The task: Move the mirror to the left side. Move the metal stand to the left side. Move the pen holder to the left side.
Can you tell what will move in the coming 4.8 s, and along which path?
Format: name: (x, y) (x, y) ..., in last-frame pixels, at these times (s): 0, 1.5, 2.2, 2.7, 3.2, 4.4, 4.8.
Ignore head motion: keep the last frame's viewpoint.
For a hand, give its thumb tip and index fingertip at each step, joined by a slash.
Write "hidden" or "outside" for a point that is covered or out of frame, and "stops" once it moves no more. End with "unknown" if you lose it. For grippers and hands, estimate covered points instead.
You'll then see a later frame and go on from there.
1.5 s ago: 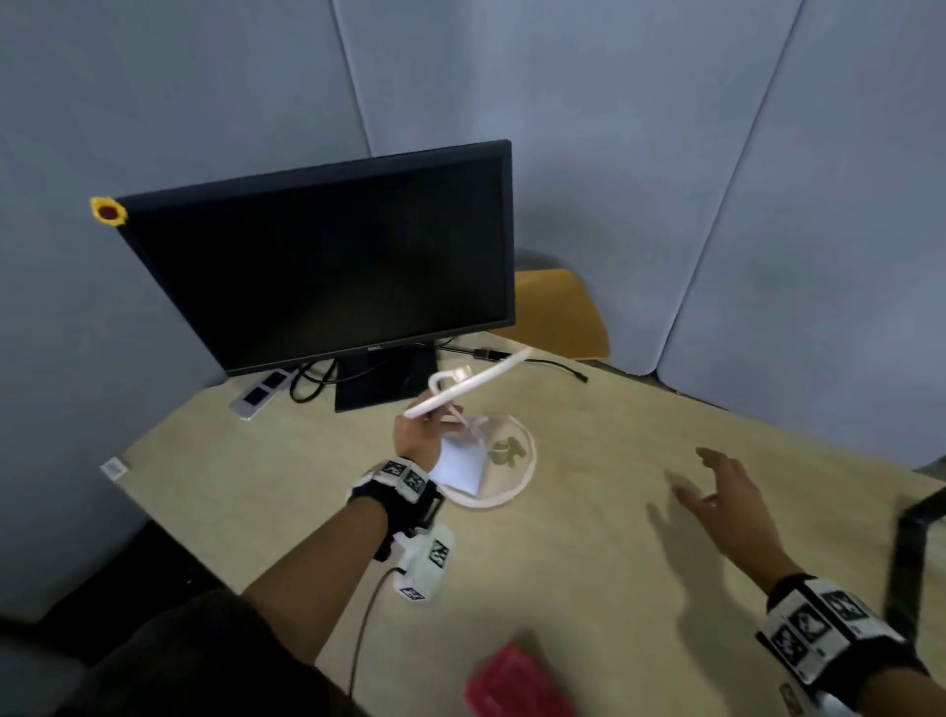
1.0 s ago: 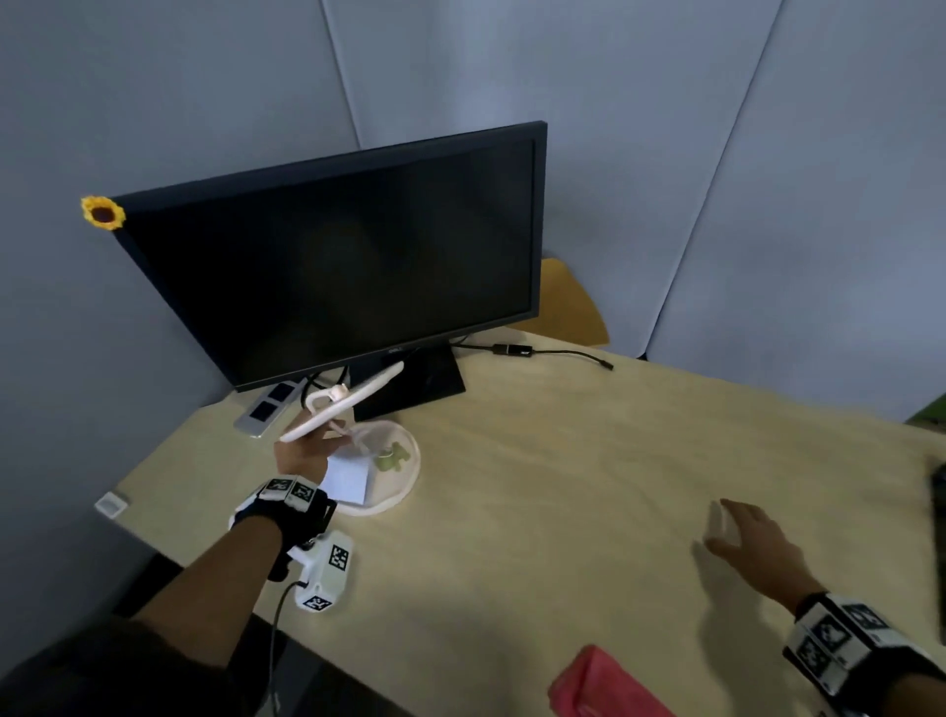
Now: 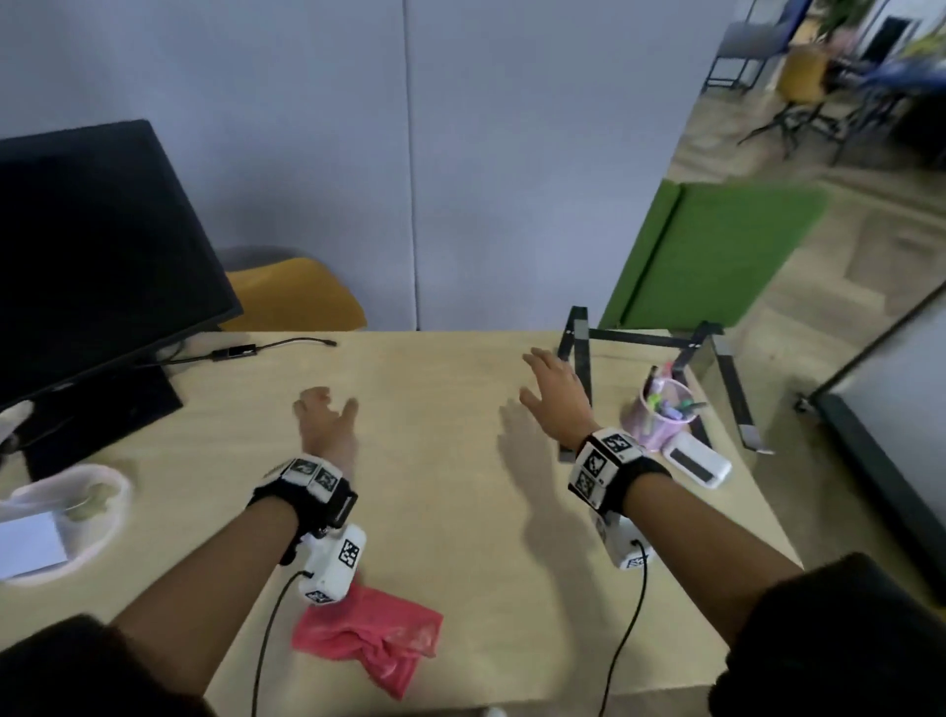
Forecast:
black metal stand: (650, 355) (649, 253) (330, 369) (270, 449) (278, 461) stops
pink pen holder with pens: (659, 415) (659, 415) (659, 415) (659, 415) (659, 415) (663, 408) (608, 379)
left hand: (348, 402)/(324, 395) (566, 308)/(577, 297) (227, 449)/(242, 431) (140, 549)/(165, 519) (153, 542)/(162, 486) (501, 518)/(474, 447) (510, 489)/(476, 419)
right hand: (523, 388)/(527, 353) (755, 296)/(759, 303) (438, 409)/(446, 411) (376, 500)/(384, 499) (371, 501)/(381, 505) (631, 411)/(682, 395) (582, 385)/(623, 352)

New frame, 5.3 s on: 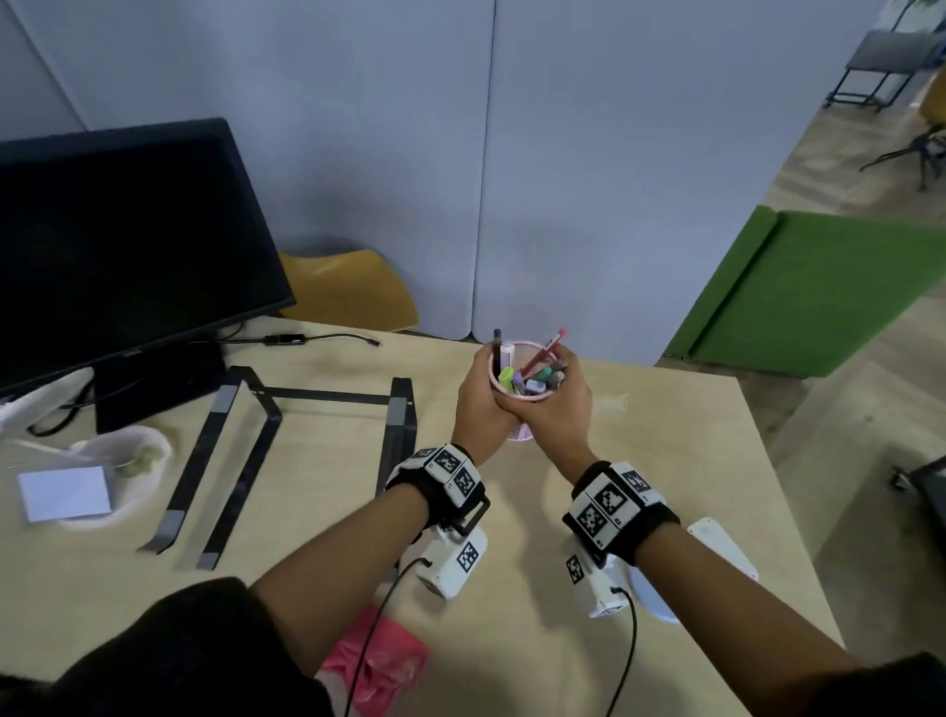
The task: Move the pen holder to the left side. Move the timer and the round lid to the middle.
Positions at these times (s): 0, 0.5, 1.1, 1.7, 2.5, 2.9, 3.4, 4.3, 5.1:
pink pen holder with pens: (526, 381) (355, 361) (48, 508) (108, 546) (116, 550) stops
white digital timer: (724, 544) (724, 544) (724, 544) (724, 544) (724, 544) (724, 544) (713, 536) (483, 420) (470, 417)
left hand: (536, 395)/(524, 356) (377, 385)/(336, 334) (70, 529)/outside (131, 547)/(54, 540) (439, 640)/(453, 614) (476, 556)/(459, 496) (472, 567)/(453, 502) stops
right hand: (493, 388)/(539, 352) (480, 495)/(507, 457) (460, 533)/(499, 500) (465, 533)/(500, 499) (537, 508)/(557, 466) (703, 556)/(741, 524) (713, 565)/(736, 547) (495, 425)/(505, 432) (511, 443)/(531, 414)

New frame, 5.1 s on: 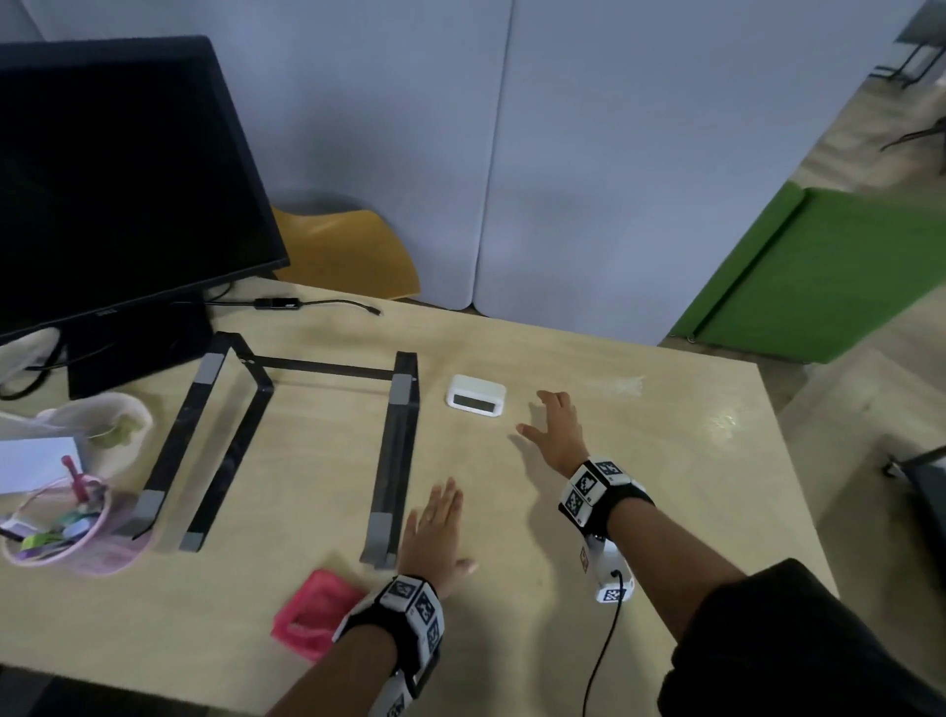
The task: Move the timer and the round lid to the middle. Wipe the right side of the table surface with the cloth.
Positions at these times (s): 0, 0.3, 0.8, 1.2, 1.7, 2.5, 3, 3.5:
round pale blue lid: (671, 565) (671, 565) (663, 562) (579, 516) (475, 500) (482, 506) stops
pink-red cloth: (315, 614) (315, 614) (315, 614) (315, 614) (315, 614) (321, 652) outside outside
left hand: (474, 557)/(458, 484) (473, 562)/(454, 495) (470, 636)/(467, 551) (468, 636)/(465, 553) (465, 630)/(463, 550) (318, 617)/(311, 571) (405, 643)/(394, 630) outside
right hand: (518, 426)/(540, 395) (611, 514)/(638, 474) (642, 593)/(687, 554) (561, 548)/(602, 502) (458, 533)/(486, 480) (344, 630)/(368, 597) outside/(451, 668) outside/(825, 713)

